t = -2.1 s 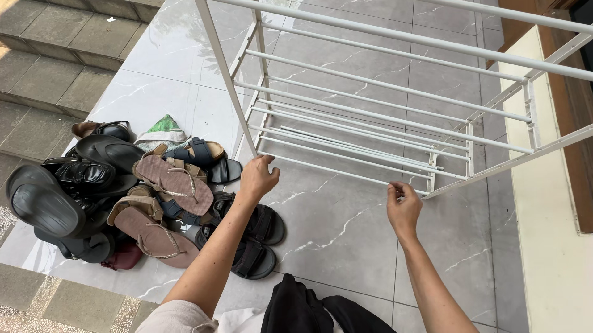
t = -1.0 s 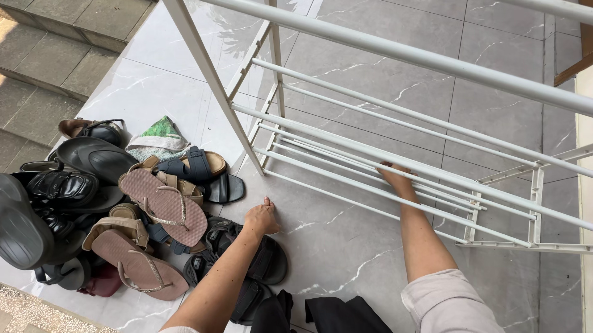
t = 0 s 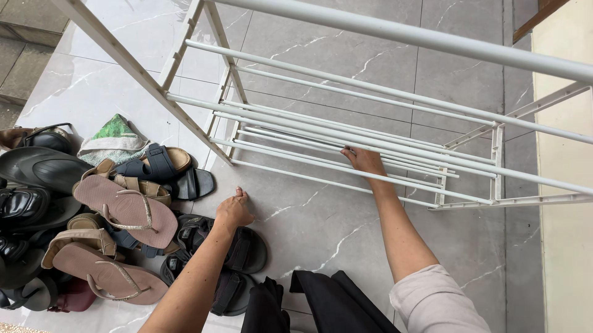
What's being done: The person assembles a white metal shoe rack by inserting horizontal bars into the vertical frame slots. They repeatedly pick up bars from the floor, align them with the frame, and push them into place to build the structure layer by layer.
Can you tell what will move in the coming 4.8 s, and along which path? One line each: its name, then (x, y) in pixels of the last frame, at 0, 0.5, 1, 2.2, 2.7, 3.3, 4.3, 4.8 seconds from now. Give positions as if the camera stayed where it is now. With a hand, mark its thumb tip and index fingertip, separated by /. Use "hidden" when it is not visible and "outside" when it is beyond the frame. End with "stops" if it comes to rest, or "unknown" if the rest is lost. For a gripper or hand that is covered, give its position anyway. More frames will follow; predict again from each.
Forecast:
white metal shoe rack: (357, 116) (357, 116) (357, 116) (357, 116) (364, 132) (366, 124) outside hidden
white metal bar: (338, 153) (343, 187) (345, 196) (349, 250) (321, 261) (321, 261) (321, 261) (319, 265)
left hand: (250, 218)/(243, 190) (250, 216)/(244, 190) (247, 215)/(243, 189) (206, 155)/(172, 131) (205, 128)/(194, 115) (209, 134)/(204, 128) (208, 173)/(195, 159) (206, 211)/(185, 184)
right hand: (342, 152)/(347, 151) (333, 176)/(339, 175) (337, 181)/(343, 182) (348, 232)/(351, 228) (352, 229)/(365, 222) (474, 202)/(486, 199) (440, 252)/(464, 252) (326, 244)/(319, 236)

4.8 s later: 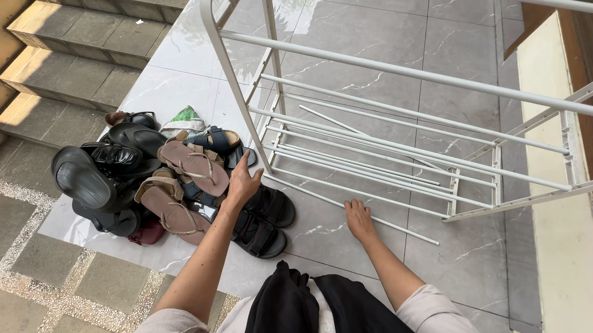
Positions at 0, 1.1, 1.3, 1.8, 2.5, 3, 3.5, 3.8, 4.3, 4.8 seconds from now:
white metal shoe rack: (385, 125) (385, 125) (385, 125) (396, 95) (386, 74) (385, 71) (390, 67) (385, 70) (382, 87) (382, 86)
white metal bar: (350, 209) (440, 191) (513, 66) outside outside outside outside (454, 18) outside outside
left hand: (262, 170)/(247, 150) (211, 16)/(234, 29) outside outside/(236, 3) outside outside outside/(249, 1) outside/(249, 1) stops
right hand: (353, 215)/(347, 207) (388, 133)/(384, 112) (421, 36)/(420, 19) outside (363, 12)/(367, 15) (357, 10)/(364, 19) (346, 12)/(353, 12) (537, 12)/outside outside outside

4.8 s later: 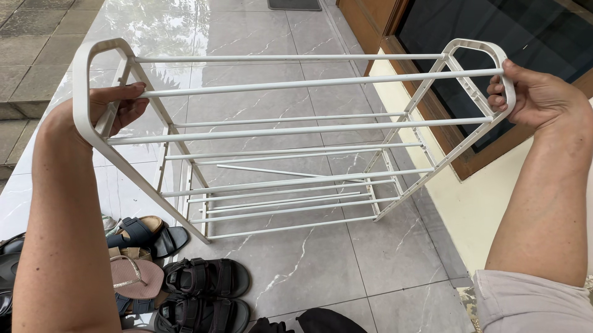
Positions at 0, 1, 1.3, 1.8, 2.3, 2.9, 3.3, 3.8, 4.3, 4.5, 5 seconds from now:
white metal bar: (324, 82) (304, 119) (290, 92) (306, 80) (305, 84) stops
right hand: (511, 60)/(497, 74) (516, 69)/(509, 73) (506, 140)/(499, 137) (511, 86)/(494, 86) (474, 70)/(470, 79) (471, 70)/(466, 81) (473, 73)/(464, 79) (472, 76)/(461, 85) (474, 73)/(462, 80) (474, 69)/(461, 76) (471, 74)/(460, 81)

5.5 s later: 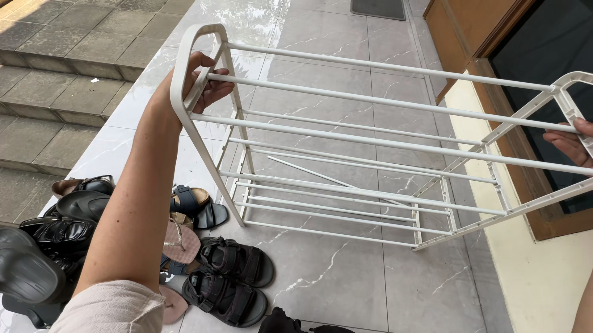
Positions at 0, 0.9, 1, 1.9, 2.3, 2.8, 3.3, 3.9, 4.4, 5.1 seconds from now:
white metal bar: (385, 101) (383, 99) (384, 99) (390, 102) (390, 103) (397, 98) (393, 103) (396, 101) (396, 102) (393, 104)
left hand: (213, 62)/(222, 74) (222, 74)/(222, 80) (223, 73)/(222, 79) (220, 66)/(229, 77) (214, 51)/(232, 75) (214, 57)/(238, 83) (211, 58)/(229, 78) (213, 56)/(237, 81) (211, 56)/(230, 78) (216, 62)/(230, 81)
right hand: (574, 126)/(556, 137) (590, 125)/(576, 124) (588, 125)/(571, 124) (572, 127)/(554, 128) (561, 127)/(544, 129) (558, 119)/(539, 121) (554, 115)/(535, 117) (550, 112)/(532, 114) stops

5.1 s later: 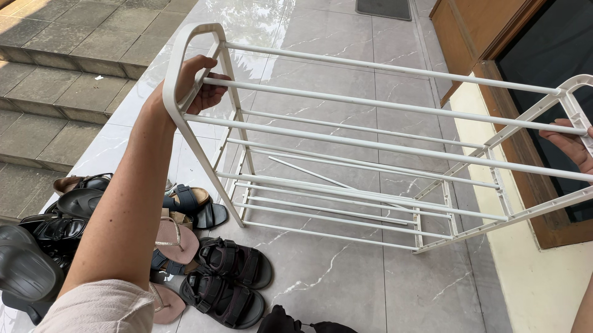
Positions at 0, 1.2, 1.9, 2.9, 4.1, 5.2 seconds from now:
white metal shoe rack: (361, 150) (363, 153) (360, 156) (358, 155) (361, 155) (350, 154)
white metal bar: (389, 105) (404, 106) (400, 108) (394, 109) (391, 105) (383, 103)
left hand: (210, 62)/(224, 81) (222, 71)/(224, 76) (200, 52)/(221, 79) (213, 57)/(229, 80) (225, 78)/(227, 86) (215, 79)/(217, 85)
right hand: (549, 112)/(531, 114) (550, 75)/(544, 65) (265, 95)/(274, 97) (267, 97)/(278, 103) (255, 97)/(265, 102) outside

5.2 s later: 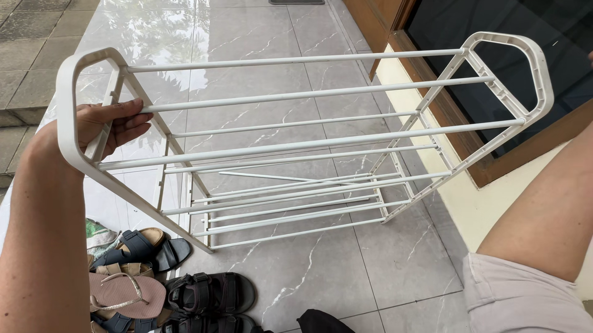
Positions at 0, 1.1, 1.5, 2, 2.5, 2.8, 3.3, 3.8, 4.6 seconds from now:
white metal bar: (320, 93) (314, 98) (316, 98) (315, 98) (318, 98) (334, 97) (331, 96) (325, 96) (316, 95)
left hand: (134, 104)/(139, 110) (129, 105)/(135, 112) (129, 105)/(135, 112) (131, 104)/(137, 111) (135, 103)/(139, 109) (138, 101)/(145, 108) (135, 95)/(147, 103) (98, 78)/(143, 97) (103, 83)/(106, 69)
right hand: (580, 19)/(561, 35) (490, 80)/(488, 81) (500, 79)/(494, 80) (496, 79)/(489, 76) (493, 78)/(481, 78) (485, 89)/(472, 89) unknown

